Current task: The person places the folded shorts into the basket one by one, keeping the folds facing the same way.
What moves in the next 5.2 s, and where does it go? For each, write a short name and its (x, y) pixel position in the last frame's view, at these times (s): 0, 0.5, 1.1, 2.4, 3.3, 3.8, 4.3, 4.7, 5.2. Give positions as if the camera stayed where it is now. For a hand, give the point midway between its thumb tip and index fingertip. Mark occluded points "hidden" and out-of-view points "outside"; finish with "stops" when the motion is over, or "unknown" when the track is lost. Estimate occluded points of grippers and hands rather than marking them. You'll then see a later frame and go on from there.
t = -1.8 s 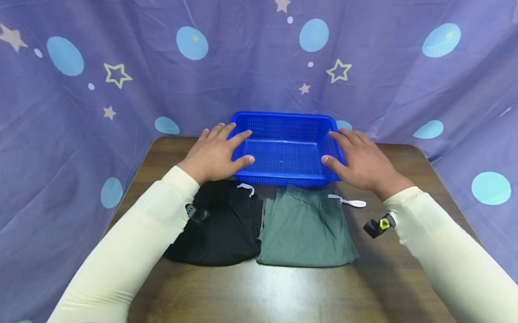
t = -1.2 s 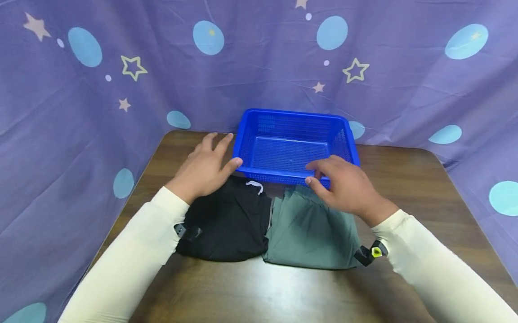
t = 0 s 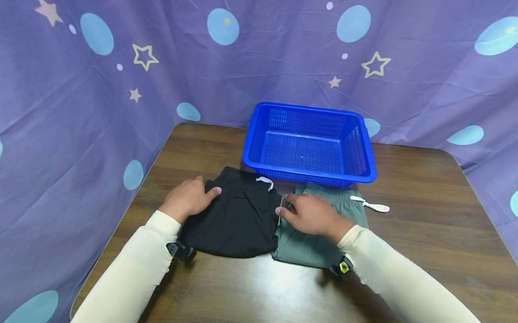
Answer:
black folded shorts: (235, 214) (236, 213) (236, 213) (235, 212) (233, 212) (233, 210) (234, 210) (239, 206) (254, 191)
left hand: (205, 184) (204, 192) (204, 203) (206, 200) (204, 204) (201, 203) (200, 203) (204, 199) (219, 182)
right hand: (275, 211) (269, 218) (261, 220) (256, 213) (257, 211) (260, 209) (265, 209) (270, 205) (282, 190)

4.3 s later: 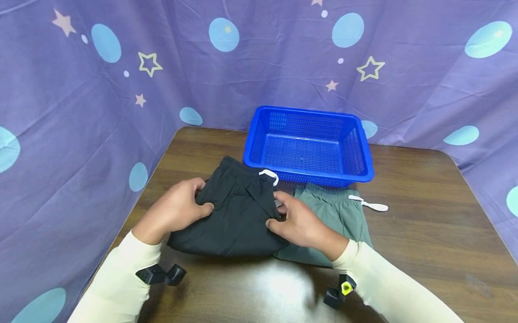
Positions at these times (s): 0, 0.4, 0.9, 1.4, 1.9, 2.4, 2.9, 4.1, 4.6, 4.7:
black folded shorts: (236, 208) (240, 204) (255, 189) (270, 174) (285, 163) (294, 154) (299, 149) (308, 128) stops
left hand: (202, 202) (206, 198) (220, 181) (238, 164) (252, 154) (262, 144) (269, 136) (278, 118) stops
right hand: (265, 208) (270, 204) (282, 188) (297, 175) (312, 163) (322, 153) (327, 146) (332, 129) stops

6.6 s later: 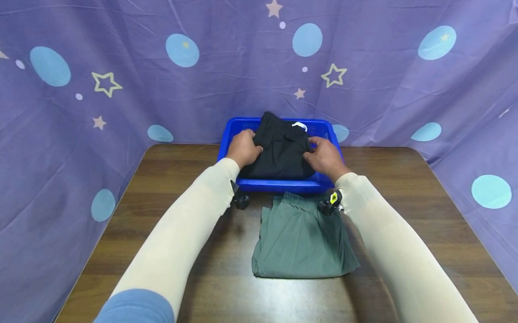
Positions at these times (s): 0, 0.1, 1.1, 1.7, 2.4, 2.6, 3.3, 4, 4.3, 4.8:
black folded shorts: (280, 149) (280, 149) (279, 155) (279, 162) stops
left hand: (253, 144) (253, 145) (252, 152) (253, 158) (250, 163) (246, 161) (255, 149) (264, 167) (263, 181) (255, 212)
right hand: (301, 147) (301, 148) (298, 153) (297, 162) (298, 168) (302, 166) (312, 149) (323, 158) (333, 171) (338, 195)

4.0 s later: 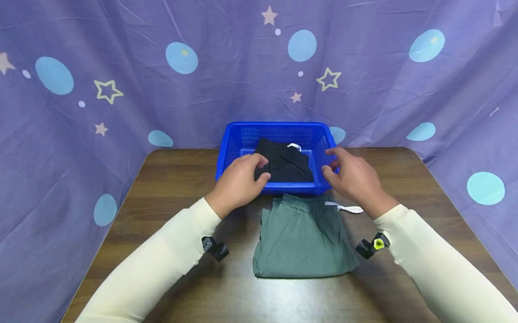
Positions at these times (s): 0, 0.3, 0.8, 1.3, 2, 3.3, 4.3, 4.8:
left hand: (263, 169) (262, 183) (255, 213) (253, 222) (256, 234) (264, 237) stops
right hand: (320, 159) (330, 171) (336, 194) (334, 212) (329, 225) (327, 232) stops

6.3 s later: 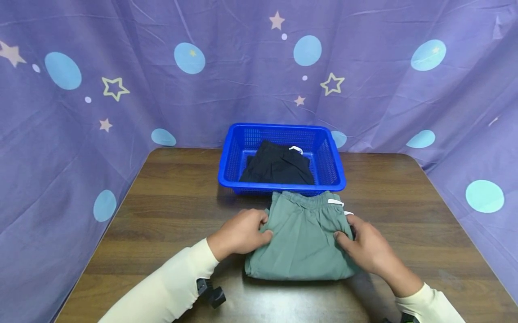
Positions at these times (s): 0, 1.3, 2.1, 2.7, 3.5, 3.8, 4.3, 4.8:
green folded shorts: (303, 237) (298, 223) (291, 197) (286, 178) (281, 166) (280, 162) (279, 158) (280, 155)
left hand: (259, 231) (246, 218) (243, 194) (244, 176) (242, 161) (243, 157) (243, 151) (245, 148)
right hand: (331, 229) (331, 214) (322, 187) (316, 170) (309, 158) (307, 154) (305, 150) (305, 147)

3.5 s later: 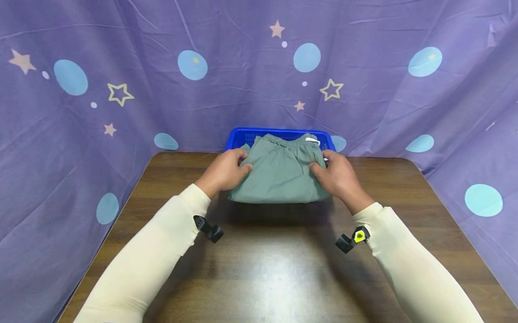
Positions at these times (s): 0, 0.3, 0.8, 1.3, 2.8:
left hand: (243, 165) (244, 161) (244, 155) (246, 152) (250, 154)
right hand: (308, 161) (307, 158) (305, 154) (305, 152) (301, 156)

